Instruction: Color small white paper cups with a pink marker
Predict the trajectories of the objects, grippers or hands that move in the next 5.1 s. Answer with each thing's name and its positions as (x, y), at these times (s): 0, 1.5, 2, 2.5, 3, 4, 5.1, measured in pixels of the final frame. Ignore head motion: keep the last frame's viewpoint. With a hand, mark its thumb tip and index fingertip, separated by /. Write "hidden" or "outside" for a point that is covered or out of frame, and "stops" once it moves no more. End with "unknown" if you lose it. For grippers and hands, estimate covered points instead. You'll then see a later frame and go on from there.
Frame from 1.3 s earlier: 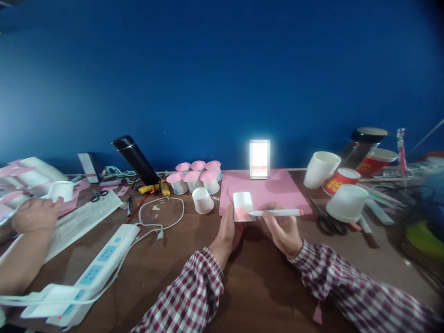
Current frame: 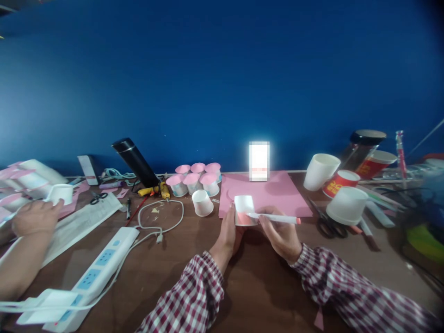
pink marker with white barrel: (275, 218) (278, 218) (277, 219) (277, 218) (276, 220) (275, 220) (273, 229)

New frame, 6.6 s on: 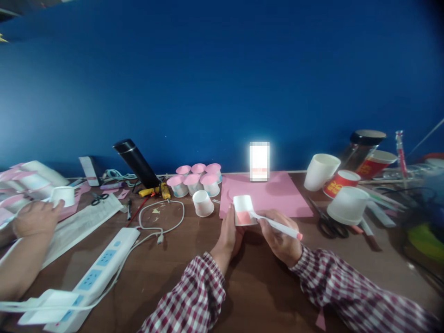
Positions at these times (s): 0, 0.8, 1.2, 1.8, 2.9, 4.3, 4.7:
pink marker with white barrel: (277, 226) (277, 225) (278, 224) (279, 223) (279, 223) (274, 218) (267, 218)
left hand: (235, 203)/(249, 203) (234, 203)/(249, 203) (234, 203)/(249, 202) (234, 203)/(247, 202) (234, 203)/(251, 204) (225, 201)/(242, 199) (227, 202)/(245, 199)
right hand: (262, 220)/(256, 218) (262, 219)/(256, 218) (262, 219)/(257, 217) (263, 218)/(258, 215) (263, 218)/(258, 215) (263, 213)/(261, 199) (256, 220)/(256, 202)

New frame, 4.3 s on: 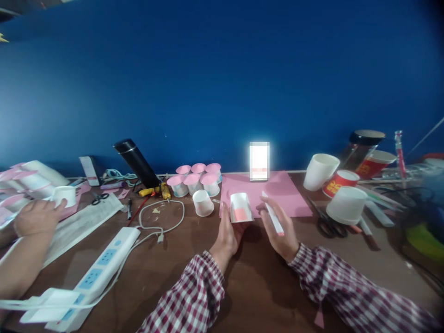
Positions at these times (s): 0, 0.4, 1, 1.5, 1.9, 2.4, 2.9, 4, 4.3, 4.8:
small white paper cup with pink patch: (241, 208) (242, 208) (254, 200) (251, 204) (248, 207) (256, 213) (262, 208) (257, 209) (256, 219) (257, 220)
pink marker with white barrel: (273, 217) (267, 217) (278, 210) (270, 213) (280, 206) (278, 207) (284, 204) (278, 203) (275, 208) (274, 209)
left hand: (225, 201)/(242, 199) (227, 201)/(245, 199) (248, 212)/(243, 199) unknown
right hand: (263, 213)/(261, 199) (255, 219)/(256, 201) (267, 206)/(269, 195) (254, 216)/(260, 197) (270, 202)/(271, 190) (270, 204)/(268, 191) (273, 202)/(277, 188) (269, 201)/(270, 188) (265, 207)/(263, 192) (265, 208)/(261, 194)

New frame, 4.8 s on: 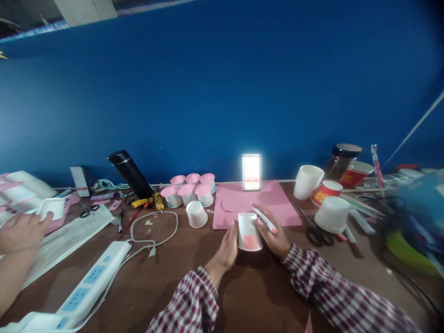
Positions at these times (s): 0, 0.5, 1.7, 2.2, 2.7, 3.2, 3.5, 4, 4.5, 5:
small white paper cup with pink patch: (249, 231) (247, 230) (242, 226) stops

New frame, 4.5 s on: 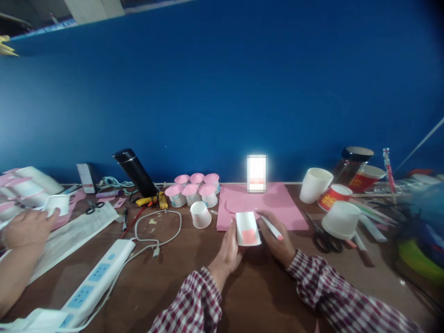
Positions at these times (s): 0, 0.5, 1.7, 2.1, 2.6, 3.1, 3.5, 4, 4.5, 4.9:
pink marker with white barrel: (271, 226) (271, 226) (271, 226) (275, 223) (282, 224) (279, 224) stops
right hand: (260, 220)/(256, 212) (260, 219)/(256, 212) (260, 219)/(256, 212) (265, 218)/(260, 210) (271, 219)/(267, 217) (269, 220)/(265, 221) stops

